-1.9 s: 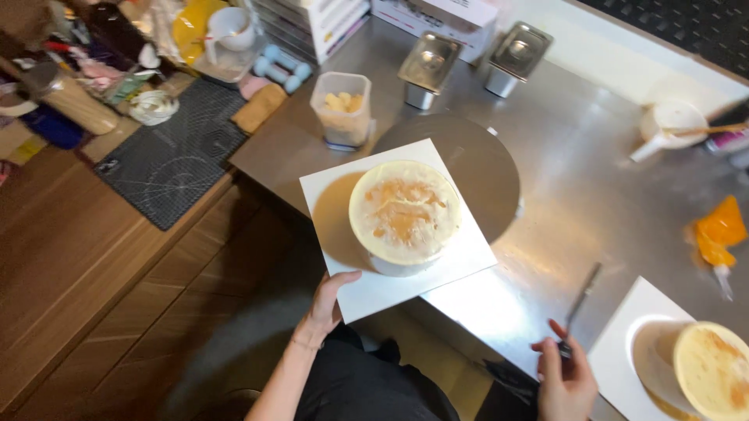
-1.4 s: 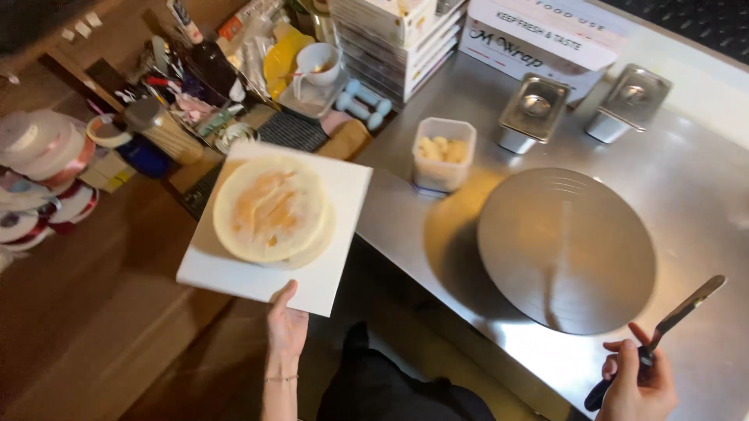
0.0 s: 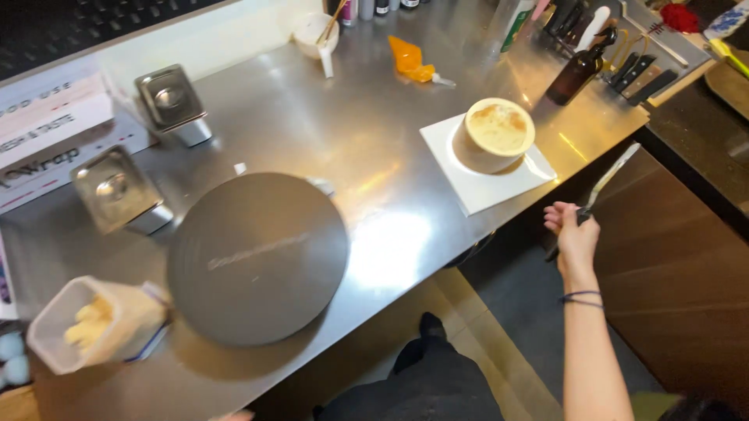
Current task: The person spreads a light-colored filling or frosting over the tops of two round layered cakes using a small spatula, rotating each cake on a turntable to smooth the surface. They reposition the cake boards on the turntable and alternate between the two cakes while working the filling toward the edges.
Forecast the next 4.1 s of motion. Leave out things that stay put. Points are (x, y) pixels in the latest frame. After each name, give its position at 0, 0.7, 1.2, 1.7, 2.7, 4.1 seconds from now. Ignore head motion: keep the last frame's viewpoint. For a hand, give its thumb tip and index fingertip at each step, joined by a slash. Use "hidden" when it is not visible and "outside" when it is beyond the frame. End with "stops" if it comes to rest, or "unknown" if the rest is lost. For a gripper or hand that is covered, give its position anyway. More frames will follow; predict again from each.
round pale yellow frosted cake on white board: (494, 139) (488, 137) (485, 129) (229, 216) (190, 219) (216, 222)
small metal spatula with black handle: (590, 203) (561, 154) (572, 163) (351, 197) (291, 149) (260, 189)
left hand: (305, 402)/(310, 389) (441, 191)/(426, 196) (412, 196)/(419, 211) (177, 315)/(203, 319) (94, 261)/(122, 214) (182, 325)/(193, 320)
right hand: (570, 205)/(556, 206) (549, 165)/(540, 172) (550, 175)/(540, 179) (346, 221)/(344, 219) (285, 176)/(277, 172) (291, 198)/(270, 185)

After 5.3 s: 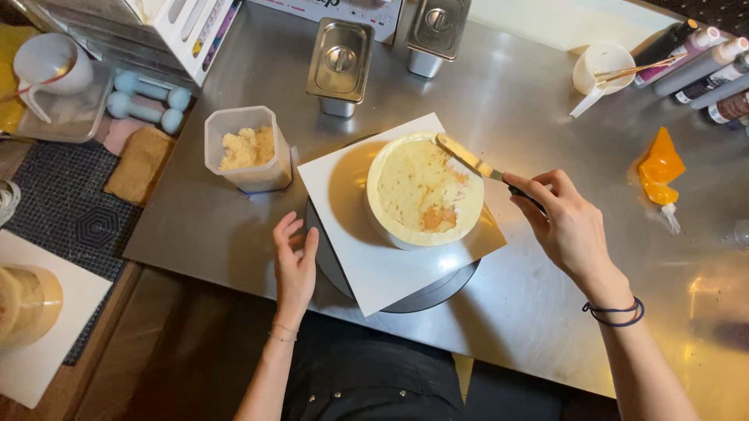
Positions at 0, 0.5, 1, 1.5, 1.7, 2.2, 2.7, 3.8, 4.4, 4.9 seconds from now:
round pale yellow frosted cake on white board: (421, 196) (420, 204) (420, 210) (420, 214) (419, 217) (420, 221) (413, 220) (395, 224) (387, 217) (388, 210)
small metal spatula with black handle: (496, 175) (507, 191) (505, 215) (496, 205) (502, 218) (498, 221) (475, 207) (458, 210) (455, 203) (446, 185)
left hand: (314, 232)/(293, 214) (328, 242)/(304, 216) (320, 214)/(305, 191) (319, 196)/(306, 176) (322, 186)/(307, 167) (317, 213)/(296, 193) (323, 209)/(296, 186) (321, 259)/(295, 236) (293, 239)/(292, 222) (280, 227)/(279, 215)
right hand: (515, 203)/(507, 179) (529, 218)/(519, 193) (533, 235)/(519, 211) (523, 229)/(508, 207) (531, 237)/(515, 214) (528, 239)/(512, 215) (506, 230)/(488, 206) (489, 232)/(474, 211) (486, 224)/(469, 202) (475, 207)/(460, 185)

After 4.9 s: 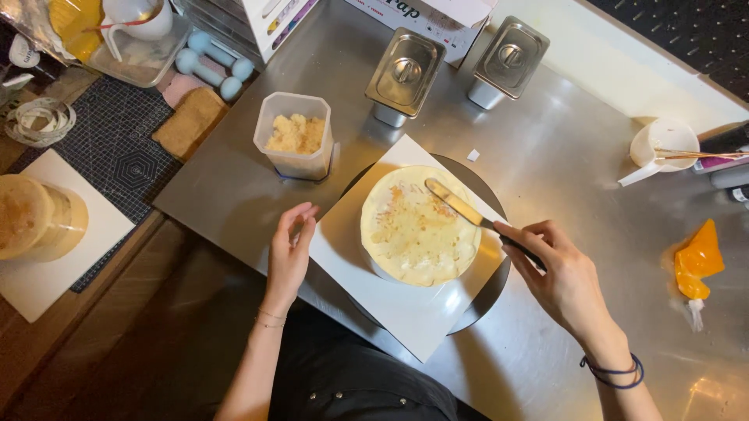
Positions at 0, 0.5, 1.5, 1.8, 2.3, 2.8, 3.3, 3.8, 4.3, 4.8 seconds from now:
round pale yellow frosted cake on white board: (418, 230) (424, 222) (447, 214) (447, 220) (448, 225) (443, 225) (443, 221) (445, 223) (446, 225) (455, 228)
small metal spatula with black handle: (486, 223) (483, 214) (470, 111) (432, 141) (535, 199) (503, 258) (489, 232) (496, 231) (527, 253) (505, 145)
left hand: (310, 220)/(312, 207) (314, 194)/(312, 180) (335, 232)/(328, 211) (332, 228)/(328, 208) (326, 208)/(326, 191) (327, 211)/(327, 195) (325, 216)/(325, 200) (320, 198)/(318, 182) (330, 215)/(314, 191) (330, 244)/(315, 217)
right hand: (509, 254)/(500, 228) (506, 244)/(499, 219) (486, 94)/(500, 91) (450, 128)/(465, 129) (562, 235)/(544, 201) (532, 304)/(524, 265) (510, 268)/(507, 242) (517, 269)/(514, 237) (555, 285)/(546, 251) (528, 135)/(531, 128)

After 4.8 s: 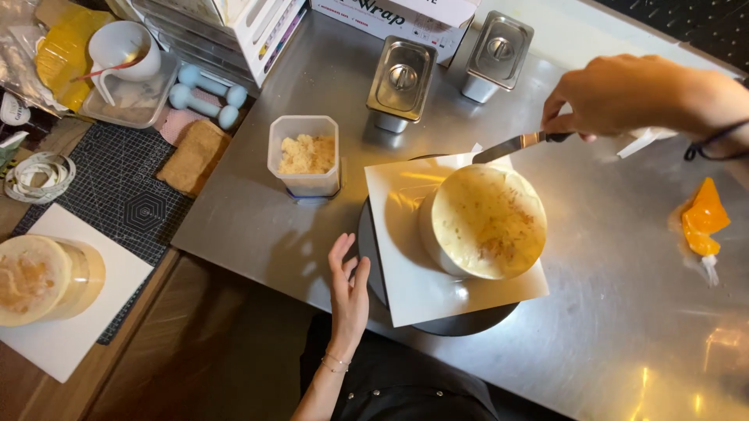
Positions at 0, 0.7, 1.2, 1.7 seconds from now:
small metal spatula with black handle: (527, 140) (599, 305) (620, 410) outside
left hand: (364, 261)/(344, 236) (383, 237)/(381, 213) (436, 261)/(418, 219) outside/(543, 407)
right hand: (550, 128)/(549, 121) (641, 354)/(608, 308) outside outside

